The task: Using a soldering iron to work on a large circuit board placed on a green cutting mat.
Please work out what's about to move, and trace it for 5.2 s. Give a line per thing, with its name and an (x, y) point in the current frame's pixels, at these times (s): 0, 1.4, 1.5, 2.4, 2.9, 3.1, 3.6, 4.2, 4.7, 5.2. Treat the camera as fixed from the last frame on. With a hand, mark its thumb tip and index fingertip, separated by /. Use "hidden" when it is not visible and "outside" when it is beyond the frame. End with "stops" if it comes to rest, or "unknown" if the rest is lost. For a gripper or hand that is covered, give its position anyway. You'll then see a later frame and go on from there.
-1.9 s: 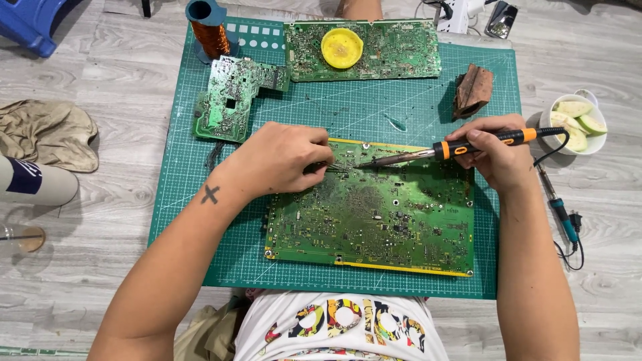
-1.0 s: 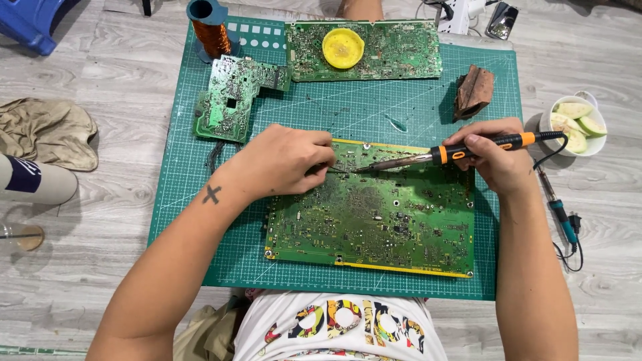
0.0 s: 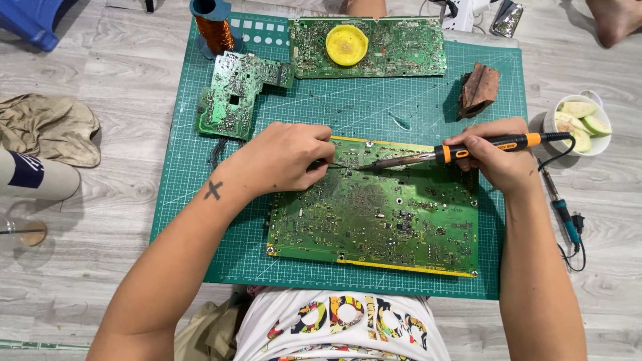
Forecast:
black and orange soldering iron: (448, 153) (442, 153) (442, 153) (446, 158) (444, 165) (455, 162) (427, 161) (435, 163) (443, 165) (444, 160)
metal tweezers: (329, 164) (282, 138) (285, 139) (264, 151) (252, 158) (248, 158) (250, 159) (254, 162) (262, 165) (273, 171)
left hand: (320, 162)/(317, 161) (277, 141)/(273, 136) (280, 141)/(276, 138) (257, 143)/(256, 159) (271, 171)/(269, 174) (266, 173)/(263, 174) (270, 177)/(271, 172) (275, 175)/(271, 133) (279, 175)/(277, 130) (289, 182)/(284, 134)
right hand: (468, 143)/(454, 140) (462, 144)/(448, 139) (461, 144)/(448, 139) (546, 154)/(512, 160) (547, 123)/(517, 176) (567, 121)/(528, 173) (523, 119)/(494, 168) (530, 121)/(508, 174) (545, 122)/(515, 172) (531, 116)/(510, 166)

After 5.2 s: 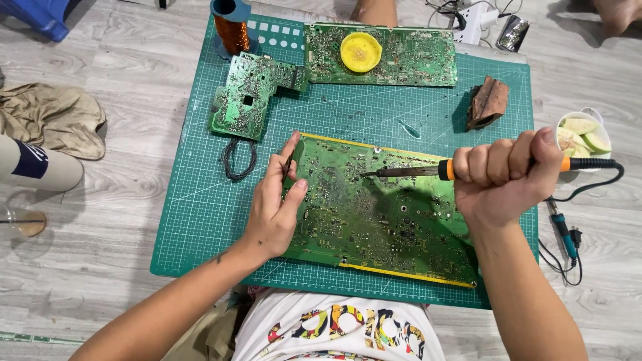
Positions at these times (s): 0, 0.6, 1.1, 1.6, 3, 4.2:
black and orange soldering iron: (457, 169) (460, 163) (466, 166) (475, 167) (475, 195) (474, 192)
metal tweezers: (286, 172) (282, 172) (284, 172) (286, 170) (354, 180) (357, 181)
left hand: (301, 184)/(298, 137) (301, 183)/(297, 136) (300, 183)/(290, 131) (303, 183)/(295, 137) (351, 176)/(335, 174) (351, 178)/(344, 175)
right hand: (546, 131)/(523, 178) (537, 127)/(519, 165) (556, 127)/(532, 170) (563, 123)/(542, 168) (525, 178)/(525, 181) (514, 177)/(509, 188)

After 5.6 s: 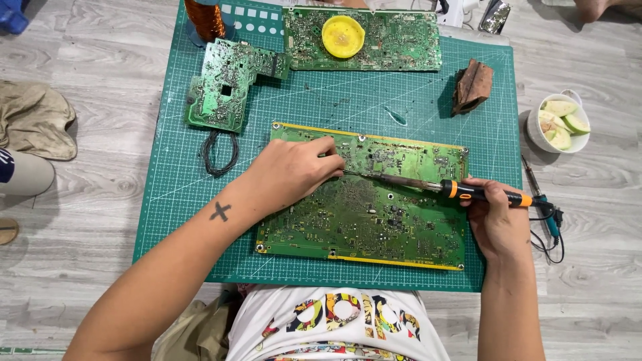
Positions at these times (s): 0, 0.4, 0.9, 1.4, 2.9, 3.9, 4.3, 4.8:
black and orange soldering iron: (452, 190) (452, 189) (452, 192) (452, 191) (458, 192) (470, 194) (473, 197) (484, 197)
right hand: (490, 184)/(472, 184) (489, 185)/(471, 184) (482, 189)/(472, 191) (480, 188)/(469, 189) (469, 183)/(459, 187) (476, 186)/(458, 185) (481, 183)/(460, 186) (503, 175)/(493, 183)

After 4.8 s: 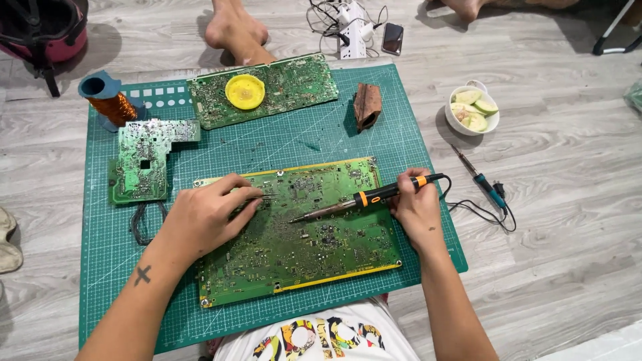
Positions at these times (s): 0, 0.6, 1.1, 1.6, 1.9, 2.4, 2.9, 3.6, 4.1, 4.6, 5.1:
black and orange soldering iron: (364, 199) (381, 206) (381, 206) (381, 206) (381, 206) (381, 206) (381, 206) (360, 205) (330, 155) (349, 143) (349, 156)
metal tweezers: (259, 198) (267, 190) (254, 193) (249, 192) (248, 192) (238, 191) (242, 192) (261, 204) (264, 206) (262, 207) (268, 208)
teal soldering iron: (480, 179) (480, 179) (483, 185) (459, 231) (449, 307) (544, 159) (593, 68) hidden hidden hidden hidden
left hand: (253, 198)/(254, 196) (261, 193)/(263, 187) (247, 198)/(250, 189) (243, 199)/(244, 188) (241, 199)/(243, 187) (232, 198)/(234, 187) (233, 200)/(236, 189) (249, 208)/(254, 200) (252, 209)/(253, 203) (251, 209)/(252, 201) (255, 207)/(252, 207)
right hand: (402, 172)/(400, 180) (499, 186)/(497, 185) (487, 202)/(496, 196) (465, 255)/(468, 241) (472, 303)/(454, 301) (548, 219)/(582, 201) (464, 212)/(464, 202) (402, 216)/(394, 192) (367, 137)/(400, 104) (370, 112)/(399, 105) (360, 124)/(355, 114)

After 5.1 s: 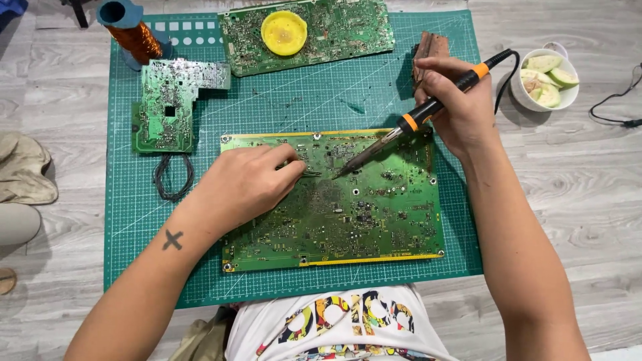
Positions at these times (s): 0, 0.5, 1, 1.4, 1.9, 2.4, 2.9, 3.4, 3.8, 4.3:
black and orange soldering iron: (416, 117) (409, 120) (406, 120) (406, 121) (405, 120) (405, 121) (405, 121) (404, 121) (403, 121) (396, 127)
right hand: (426, 79)/(421, 66) (422, 82)/(415, 73) (423, 81)/(415, 76) (422, 83)/(415, 76) (422, 84)/(415, 77) (421, 85)/(414, 79) (419, 84)/(412, 79) (416, 84)/(409, 81) (417, 86)/(408, 81) (422, 84)/(406, 102)

